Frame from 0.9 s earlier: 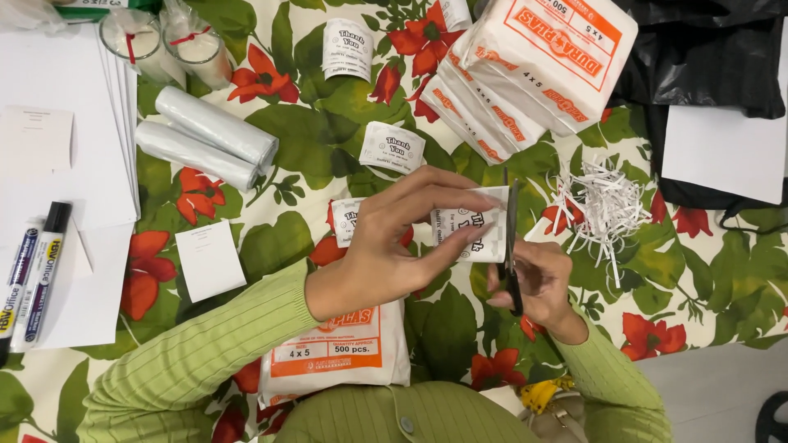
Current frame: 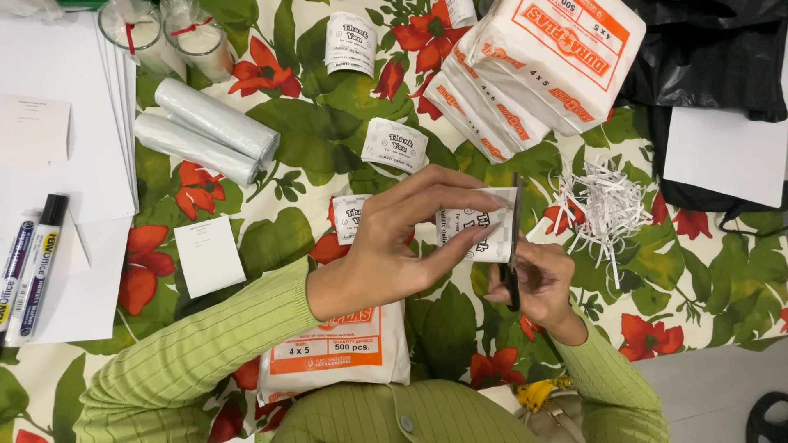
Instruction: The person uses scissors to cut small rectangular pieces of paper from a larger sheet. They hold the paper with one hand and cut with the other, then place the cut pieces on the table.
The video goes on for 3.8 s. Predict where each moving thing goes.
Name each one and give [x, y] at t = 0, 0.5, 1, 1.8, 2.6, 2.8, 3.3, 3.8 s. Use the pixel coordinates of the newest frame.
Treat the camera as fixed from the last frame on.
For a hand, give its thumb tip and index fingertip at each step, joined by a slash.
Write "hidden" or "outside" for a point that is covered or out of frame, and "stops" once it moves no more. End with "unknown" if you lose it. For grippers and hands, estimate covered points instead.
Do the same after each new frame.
black-handled scissors: [513, 256] [527, 253] [511, 272] [512, 274] [511, 271] [511, 271] [510, 268] [509, 265]
white Thank You paper label: [475, 225] [476, 219] [472, 205] [471, 205] [470, 206] stops
left hand: [488, 230]/[494, 206] [495, 241]/[493, 195] [495, 232]/[490, 176] [492, 231]/[490, 178] [492, 229]/[490, 178] [491, 230]/[489, 180] stops
right hand: [488, 295]/[497, 245] [511, 312]/[510, 266] [501, 330]/[487, 256] [498, 329]/[490, 257] [494, 325]/[491, 257] [492, 323]/[490, 259] [492, 321]/[492, 260] [487, 316]/[490, 260]

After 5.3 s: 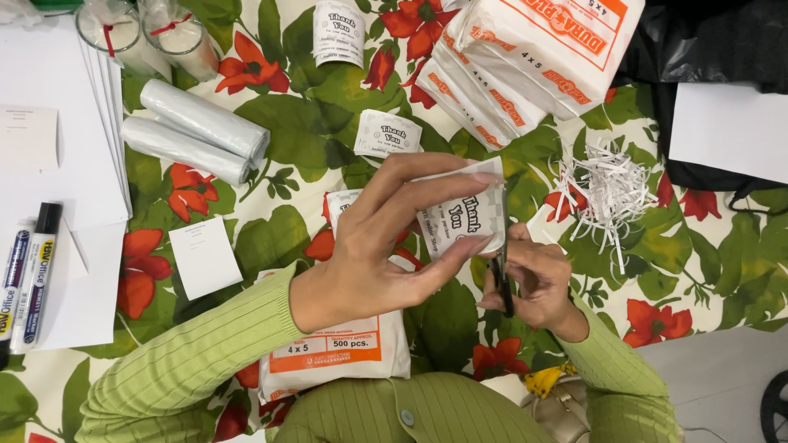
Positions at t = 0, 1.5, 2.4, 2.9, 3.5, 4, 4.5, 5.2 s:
black-handled scissors: [502, 255] [502, 264] [505, 267] [507, 269] [506, 266] [505, 263] [503, 257] [484, 229]
white Thank You paper label: [459, 212] [471, 224] [457, 205] [458, 204] [457, 204] [455, 204] [456, 203] [432, 195]
left hand: [486, 236]/[478, 186] [492, 249]/[490, 195] [484, 233]/[468, 169] [484, 230]/[467, 168] [482, 230]/[470, 169] [480, 230]/[467, 173] [479, 229]/[465, 172] [450, 212]/[414, 129]
right hand: [478, 297]/[484, 251] [477, 298]/[489, 252] [492, 325]/[482, 257] [494, 326]/[479, 255] [491, 321]/[481, 254] [484, 317]/[481, 257] [478, 303]/[482, 256] [475, 255]/[480, 216]

